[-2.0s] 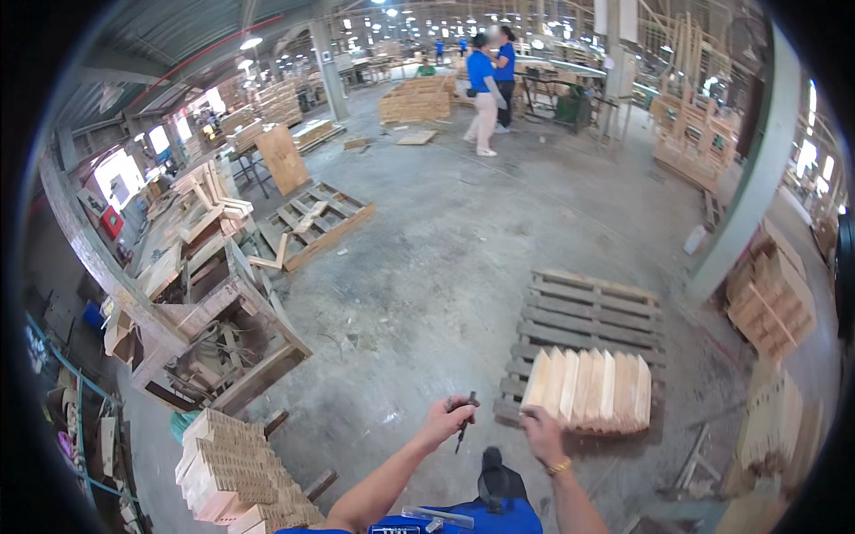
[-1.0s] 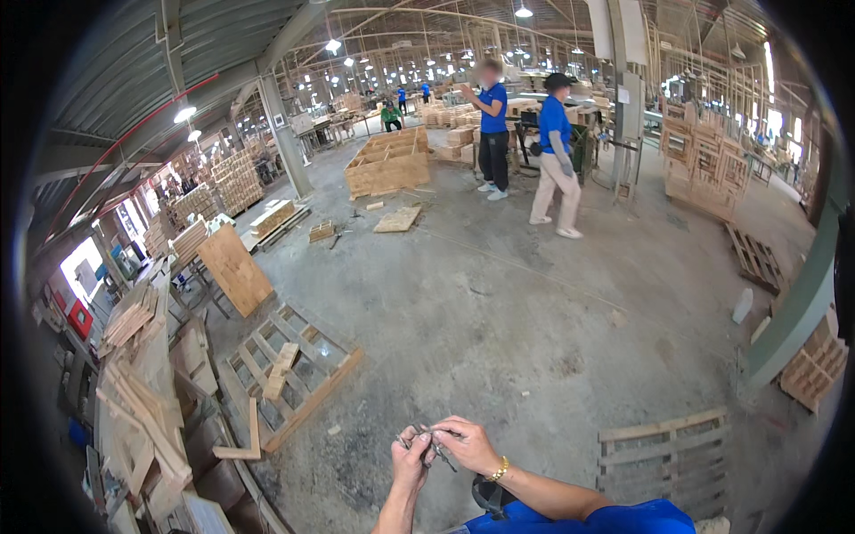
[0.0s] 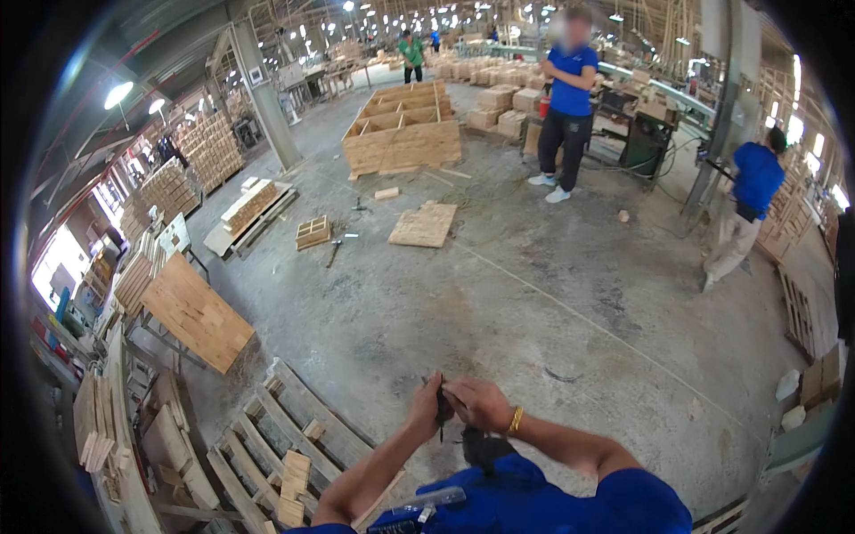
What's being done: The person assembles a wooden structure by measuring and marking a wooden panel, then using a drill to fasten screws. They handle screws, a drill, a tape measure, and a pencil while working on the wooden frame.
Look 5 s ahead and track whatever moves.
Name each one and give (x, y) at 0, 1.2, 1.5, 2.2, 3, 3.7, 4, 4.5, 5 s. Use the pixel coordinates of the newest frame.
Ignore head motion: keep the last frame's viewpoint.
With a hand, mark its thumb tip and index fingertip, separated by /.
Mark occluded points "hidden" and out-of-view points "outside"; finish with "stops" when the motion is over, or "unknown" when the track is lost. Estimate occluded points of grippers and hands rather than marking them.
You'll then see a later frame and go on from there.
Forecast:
dark countersink sleeve: (441, 402) hidden hidden (398, 113) (388, 106) (389, 107) (389, 109) (392, 123) (394, 122)
thin twist drill bit: (441, 433) hidden hidden (393, 121) (382, 112) (380, 114) (380, 115) (382, 129) (385, 128)
left hand: (434, 368)/(446, 379) (382, 156)/(377, 159) (382, 150)/(377, 152) (397, 109)/(405, 110) (387, 106)/(390, 106) (387, 107)/(389, 107) (388, 108)/(390, 109) (392, 119)/(396, 123) (400, 117)/(401, 120)
right hand: (449, 398)/(447, 389) (378, 147)/(381, 145) (376, 139)/(380, 137) (407, 108)/(407, 108) (391, 105)/(391, 104) (391, 109)/(392, 106) (390, 108)/(391, 105) (391, 120)/(392, 117) (396, 119)/(397, 118)

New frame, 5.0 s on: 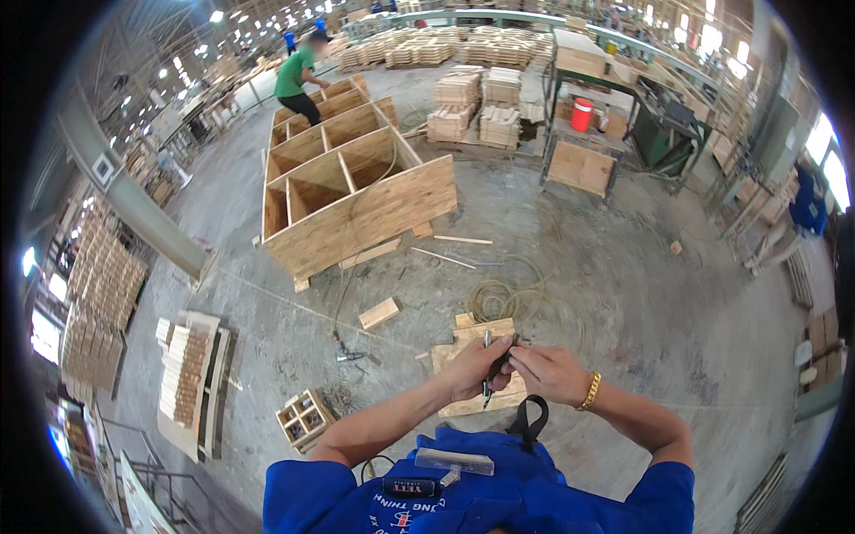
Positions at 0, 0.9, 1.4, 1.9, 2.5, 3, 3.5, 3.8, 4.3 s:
dark countersink sleeve: (500, 363) (476, 347) (476, 329) (438, 312) (469, 327) (460, 333) (444, 333) (449, 355) (476, 336)
silver countersink sleeve: (486, 358) (455, 326) (459, 302) (427, 333) (451, 366) (432, 357) (422, 327) (437, 336) (462, 351)
thin twist drill bit: (486, 399) (483, 386) (477, 372) (441, 363) (487, 380) (471, 370) (454, 369) (436, 382) hidden
metal hex key: hidden hidden hidden (487, 302) (502, 323) (500, 337) hidden hidden hidden
left hand: (510, 335)/(521, 351) (468, 305)/(485, 333) (478, 286)/(486, 321) (436, 281)/(466, 290) (464, 330)/(485, 302) (457, 340)/(459, 312) (439, 310)/(456, 315) (456, 319)/(458, 339) (474, 322)/(490, 323)
right hand: (518, 366)/(518, 360) (486, 334)/(477, 328) (488, 318)/(482, 313) (512, 319)/(502, 308) (492, 324)/(488, 316) (477, 334)/(480, 332) (454, 322)/(460, 319) (470, 340)/(476, 336) (501, 329)/(497, 321)

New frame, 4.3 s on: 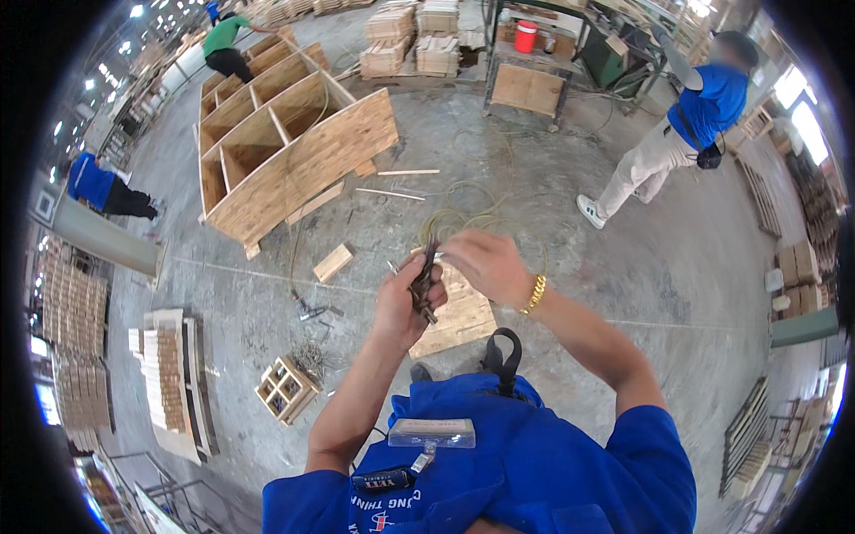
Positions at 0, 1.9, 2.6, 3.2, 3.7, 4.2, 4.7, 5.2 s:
dark countersink sleeve: (425, 271) (427, 266) (439, 314) (447, 313) (449, 312) (453, 291) (401, 259) (369, 254)
silver countersink sleeve: (412, 291) (401, 293) (416, 310) (411, 326) (417, 322) (424, 299) (384, 284) (357, 280)
thin twist drill bit: hidden hidden (433, 351) (439, 346) (434, 351) (440, 352) (441, 306) (416, 293)
metal hex key: hidden (453, 316) (417, 246) (475, 255) (463, 271) (462, 239) (457, 280) (458, 295)
left hand: (420, 256)/(437, 255) (427, 280)/(428, 267) (434, 291)/(442, 298) (439, 317)/(448, 304) (449, 318)/(460, 304) (454, 292)/(465, 285) (390, 250)/(397, 235) (356, 243)/(359, 240)
right hand: (451, 260)/(445, 251) (445, 275)/(443, 269) (457, 290)/(446, 288) (506, 200)/(502, 200) (474, 227)/(467, 220) (463, 200)/(453, 209) (440, 291)/(433, 296) (431, 320)/(442, 314)

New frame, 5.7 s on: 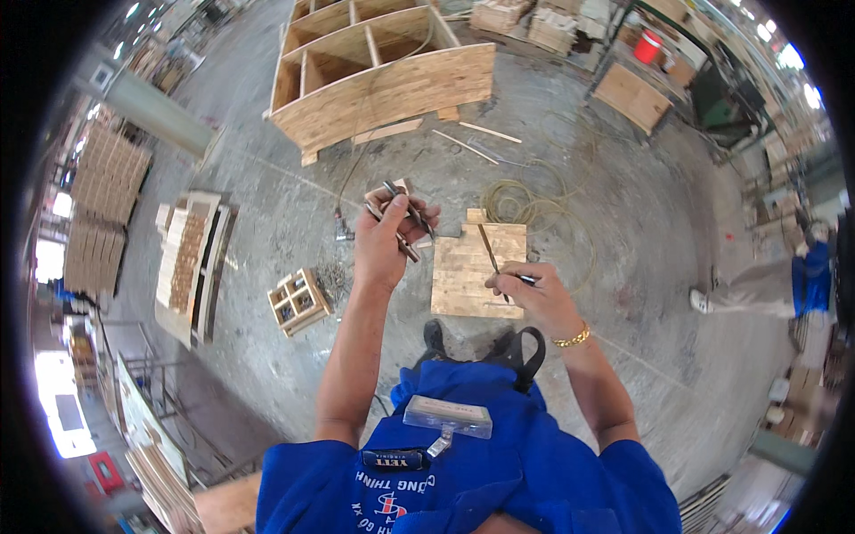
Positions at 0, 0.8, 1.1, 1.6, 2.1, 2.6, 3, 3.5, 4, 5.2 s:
dark countersink sleeve: (409, 208) (298, 239) (288, 220) (319, 207) (353, 248) (353, 264) hidden hidden hidden hidden
silver countersink sleeve: (393, 231) (294, 259) (282, 240) (319, 216) (357, 258) (353, 271) (344, 265) (330, 255) (337, 255) (341, 250)
thin twist drill bit: (493, 263) (306, 215) (293, 202) (334, 190) (354, 238) (329, 205) (323, 221) (333, 243) (341, 246) (335, 238)
metal hex key: (526, 279) (317, 215) (303, 195) (340, 180) (361, 228) (331, 198) (335, 212) (341, 230) (348, 232) (331, 212)
left hand: (399, 198)/(404, 194) (287, 238)/(296, 236) (274, 224)/(282, 223) (311, 208)/(317, 215) (347, 250)/(352, 255) (344, 268)/(346, 268) (293, 299)/(296, 300) (333, 254)/(328, 250) (341, 256)/(334, 249) (342, 251)/(345, 247)
right hand: (496, 287)/(491, 286) (301, 232)/(307, 231) (289, 213)/(293, 213) (334, 196)/(336, 198) (360, 235)/(359, 234) (327, 206)/(329, 206) (325, 223)/(326, 223) (342, 238)/(337, 238) (348, 237)/(344, 238) (332, 221)/(331, 226)

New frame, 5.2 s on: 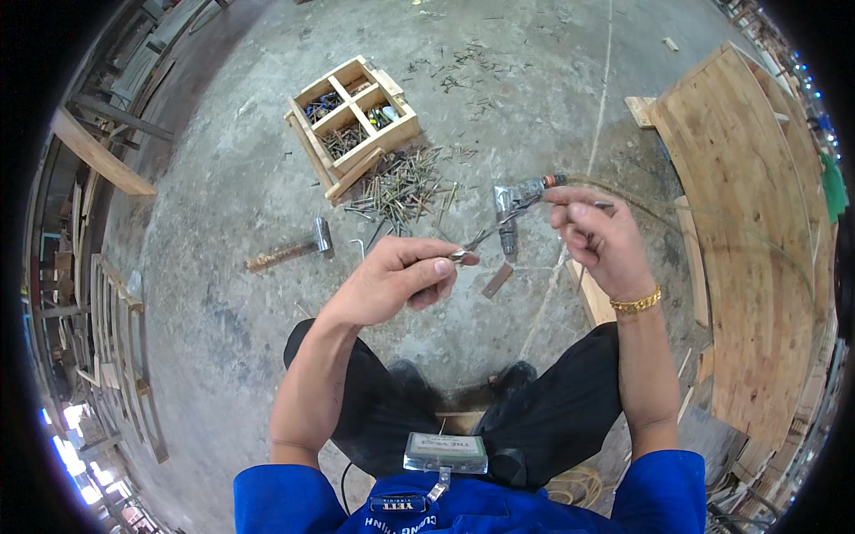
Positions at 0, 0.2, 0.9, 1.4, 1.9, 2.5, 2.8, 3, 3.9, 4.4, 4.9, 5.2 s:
silver countersink sleeve: (458, 256) (464, 285) (478, 292) (481, 293) (475, 290) (471, 281) (473, 275) (478, 256) (484, 282) (497, 260) (474, 256) (466, 248)
thin twist drill bit: (502, 223) (526, 227) (520, 226) (511, 239) (509, 242) (504, 240) (506, 240) (506, 239) (509, 238) (519, 233) (495, 198) (480, 184)
metal hex key: (600, 206) (582, 219) (564, 235) (555, 240) (557, 238) (556, 239) (559, 239) (564, 233) (571, 228) (578, 226) (561, 229) (548, 223)
left hand: (454, 268)/(471, 263) (480, 273)/(503, 265) (489, 281)/(502, 262) (494, 286)/(493, 259) (490, 276)/(496, 255) (480, 257)/(495, 251) (482, 259)/(496, 250) (485, 261)/(494, 245) (486, 256)/(510, 258) (493, 271)/(503, 239) (472, 243)/(491, 223) (461, 232)/(485, 213)
right hand: (568, 211)/(544, 200) (545, 223)/(529, 212) (532, 212)/(533, 218) (518, 218)/(517, 225) (522, 218)/(520, 226) (513, 226)/(509, 229) (515, 225)/(514, 229) (516, 225)/(516, 227) (523, 229)/(518, 226) (535, 222)/(523, 218) (525, 229)/(512, 218) (512, 234)/(502, 222)

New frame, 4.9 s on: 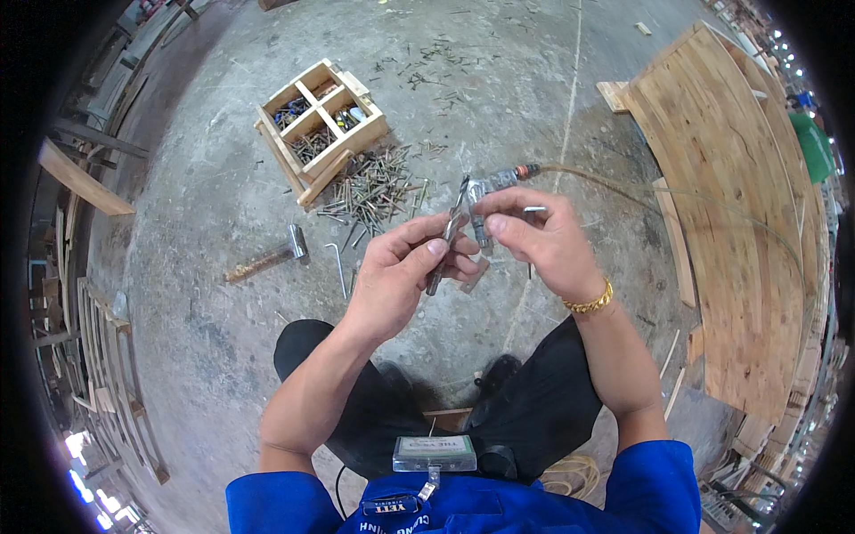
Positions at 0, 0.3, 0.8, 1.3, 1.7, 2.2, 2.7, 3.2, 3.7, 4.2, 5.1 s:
silver countersink sleeve: (444, 254) (435, 246) (418, 230) (423, 236) (422, 238) (422, 221) (431, 236) (430, 259) (421, 282) (443, 249) (438, 228)
thin twist drill bit: (462, 192) (446, 179) (398, 181) (402, 185) (402, 188) (407, 169) (420, 228) (401, 306) (411, 338) (417, 334) (428, 326)
metal hex key: (532, 220) (518, 215) (469, 222) (448, 247) (441, 248) (453, 239) (453, 240) hidden hidden hidden hidden
left hand: (440, 240)/(459, 219) (429, 230)/(453, 209) (404, 205)/(410, 195) (411, 210)/(406, 197) (412, 211)/(405, 199) (425, 224)/(411, 194) (441, 250)/(435, 231) (419, 234)/(431, 220) (430, 234)/(440, 257) (431, 215)/(446, 239) (422, 205)/(443, 225)
right hand: (494, 223)/(481, 212) (481, 229)/(471, 216) (481, 225)/(470, 211) (460, 252)/(452, 239) (454, 253)/(447, 240) (453, 240)/(452, 234) (460, 234)/(454, 238) (464, 244)/(462, 231) (446, 283)/(432, 271) (445, 264)/(451, 249) (441, 254)/(445, 240)

